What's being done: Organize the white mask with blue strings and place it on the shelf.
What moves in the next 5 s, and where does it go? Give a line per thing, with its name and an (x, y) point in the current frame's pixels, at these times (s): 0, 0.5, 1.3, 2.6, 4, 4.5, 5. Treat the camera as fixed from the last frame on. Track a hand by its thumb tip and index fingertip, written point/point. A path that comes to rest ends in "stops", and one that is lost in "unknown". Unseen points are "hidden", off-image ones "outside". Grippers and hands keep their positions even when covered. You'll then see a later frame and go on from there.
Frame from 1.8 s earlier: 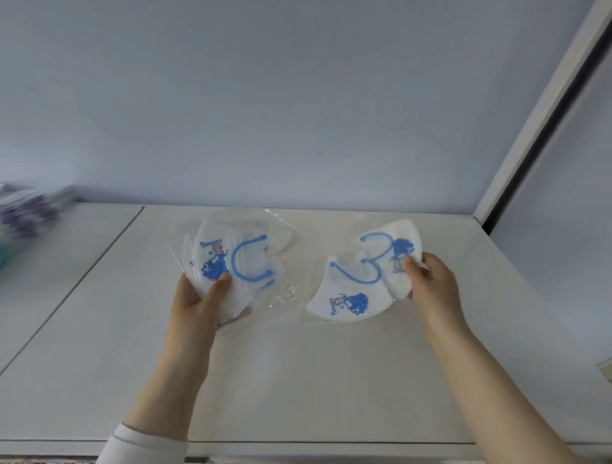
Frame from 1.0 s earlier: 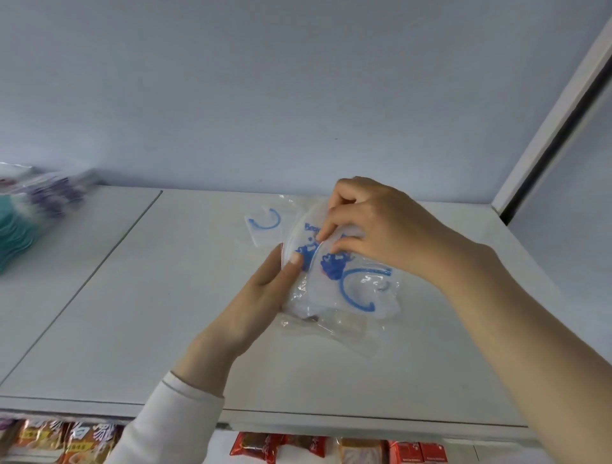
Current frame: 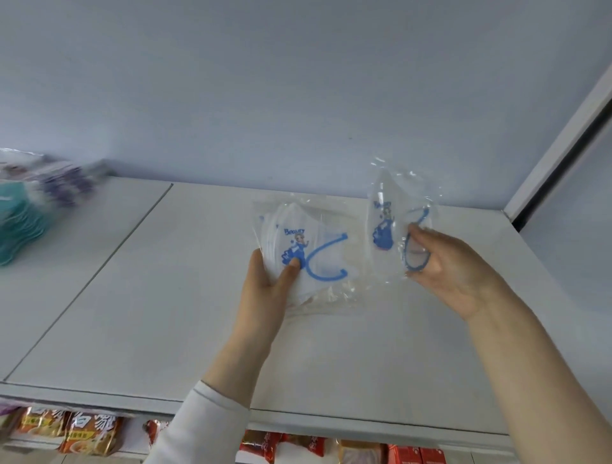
stack of white masks with blue strings: (306, 255) (224, 243) (190, 245) (269, 240) (286, 292) outside outside
wrapped white mask with blue strings: (311, 256) (227, 241) (193, 243) hidden hidden hidden hidden
wrapped white mask with blue strings: (400, 225) (291, 214) (297, 250) (291, 231) hidden hidden hidden
left hand: (295, 258)/(288, 251) (217, 249)/(204, 240) (175, 251)/(169, 242) (279, 262)/(262, 248) (265, 298)/(256, 293) outside outside
right hand: (407, 230)/(389, 231) (302, 228)/(326, 213) (296, 256)/(307, 239) (306, 266)/(315, 271) (293, 298)/(313, 272) outside outside

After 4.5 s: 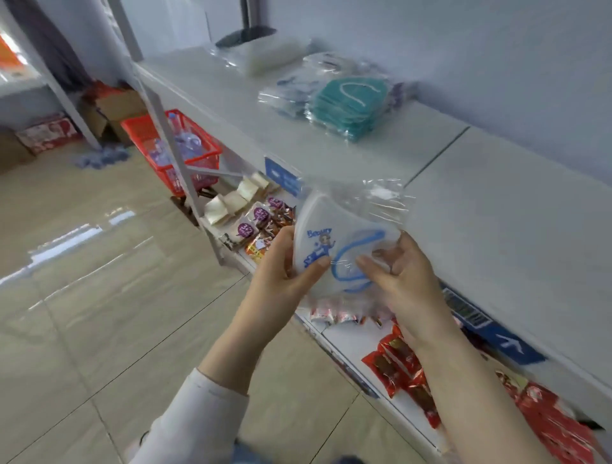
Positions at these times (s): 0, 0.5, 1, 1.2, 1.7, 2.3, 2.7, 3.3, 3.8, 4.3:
stack of white masks with blue strings: (344, 249) (120, 325) (96, 241) (97, 201) (145, 108) (290, 64) (300, 81) (292, 73) stops
left hand: (338, 256)/(322, 240) (94, 333)/(96, 322) (73, 239)/(73, 236) (74, 203)/(76, 198) (128, 110)/(136, 101) (280, 71)/(283, 65) (292, 81)/(284, 87) (294, 54)/(305, 34) (385, 92)/(409, 67) unknown
right hand: (353, 255)/(368, 234) (128, 331)/(125, 328) (101, 242)/(103, 236) (105, 203)/(104, 196) (138, 101)/(155, 114) (304, 56)/(328, 58) (319, 75)/(336, 74) (328, 69)/(344, 62) (451, 155)/(484, 124) unknown

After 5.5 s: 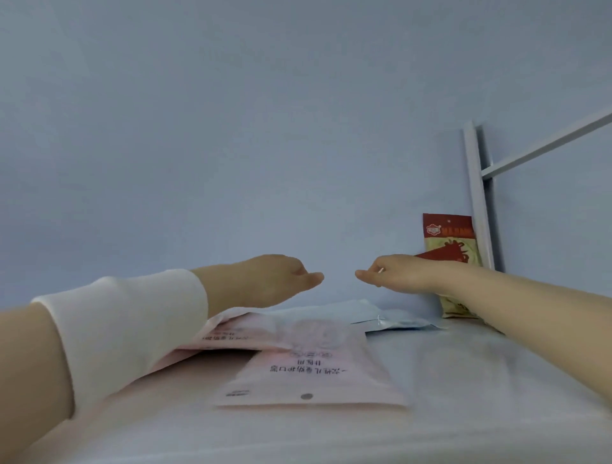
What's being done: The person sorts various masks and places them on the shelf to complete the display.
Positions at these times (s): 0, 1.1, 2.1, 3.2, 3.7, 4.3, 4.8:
clear pack of blue surgical masks: (320, 312) (319, 246) (269, 235) (318, 199) hidden hidden hidden
clear pack of blue surgical masks: (402, 322) (402, 322) (358, 316) (375, 248) (331, 253) (222, 251) (240, 257)
clear pack of blue surgical masks: (2, 359) (2, 359) (2, 359) (2, 359) (2, 359) (2, 359) (24, 327)
left hand: (322, 270)/(305, 285) (296, 239)/(281, 254) (251, 228)/(239, 228) (279, 194)/(310, 230) (162, 237)/(156, 277) (86, 266)/(48, 301) (69, 239)/(25, 262)
right hand: (353, 269)/(377, 280) (342, 243)/(364, 217) (354, 307)/(373, 291) (367, 232)/(366, 225) (354, 228)/(352, 230) (282, 222)/(291, 225) (287, 230)/(292, 233)

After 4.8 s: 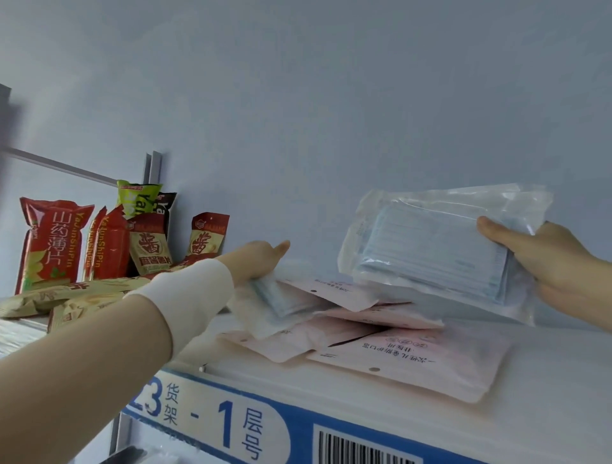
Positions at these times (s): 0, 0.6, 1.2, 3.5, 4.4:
clear pack of blue surgical masks: (440, 249) (444, 231) (513, 244) (536, 262) (579, 282)
clear pack of blue surgical masks: (273, 298) (316, 221) (530, 127) hidden hidden
clear pack of blue surgical masks: hidden hidden hidden (379, 314) (460, 239)
left hand: (287, 239)/(264, 255) (332, 172)/(330, 159) (471, 143)/(462, 170) (388, 294)/(366, 297) (525, 180)/(489, 184)
right hand: (473, 218)/(478, 221) (494, 192)/(473, 189) (563, 196)/(531, 174) (569, 223)/(598, 214) (558, 232)/(568, 220)

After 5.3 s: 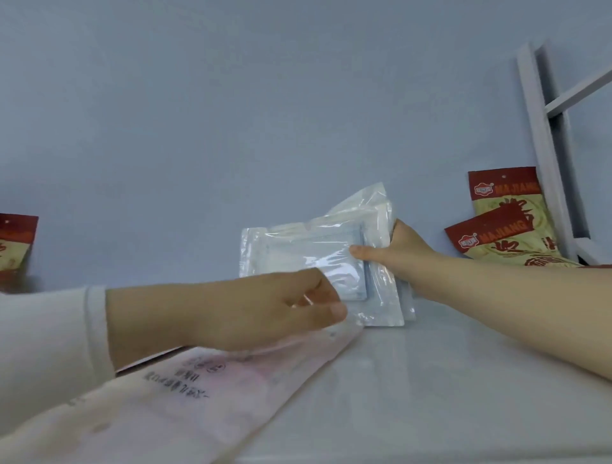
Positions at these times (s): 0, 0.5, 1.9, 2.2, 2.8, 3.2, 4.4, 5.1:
clear pack of blue surgical masks: (320, 268) (340, 232) (404, 273) (415, 262) (429, 281) (443, 295) (469, 278) (469, 278)
pink children's mask pack: (196, 392) (179, 351) hidden hidden hidden hidden (155, 360) (155, 360)
left hand: (347, 309)/(349, 309) (271, 278)/(248, 261) (374, 257)/(367, 245) (387, 256)/(379, 232) (370, 251)/(314, 208) (383, 272)/(348, 261) (283, 199)/(260, 203) (70, 277)/(75, 285)
right hand: (347, 247)/(357, 228) (376, 207)/(387, 192) (469, 265)/(440, 226) (492, 260)/(454, 212) (479, 256)/(472, 226) (483, 270)/(476, 253) (367, 212)/(383, 229) (139, 291)/(212, 287)

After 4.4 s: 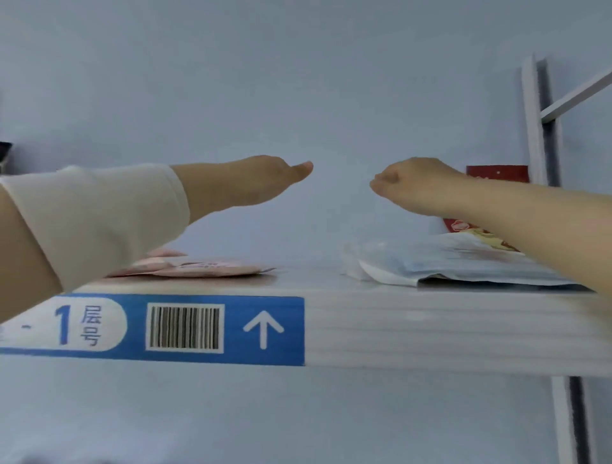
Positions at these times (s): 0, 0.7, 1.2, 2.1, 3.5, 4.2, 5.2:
pink children's mask pack: (210, 270) (210, 270) (240, 257) (116, 185) (86, 199) hidden hidden
pink children's mask pack: hidden (146, 271) (146, 271) (152, 276) (137, 172) (77, 177) (89, 176)
pink children's mask pack: hidden (114, 250) (114, 250) (114, 250) (114, 250) (111, 254) (175, 185)
left hand: (310, 161)/(290, 169) (145, 212)/(139, 224) (170, 217)/(166, 231) (145, 179)/(145, 185) (124, 145)/(161, 175) (104, 162)/(88, 166) (109, 158)/(103, 165)
right hand: (370, 177)/(382, 194) (195, 226)/(245, 234) (243, 239)/(289, 224) (197, 254)/(231, 256) (197, 137)/(224, 122) (165, 261)/(189, 260) (210, 176)/(249, 152)

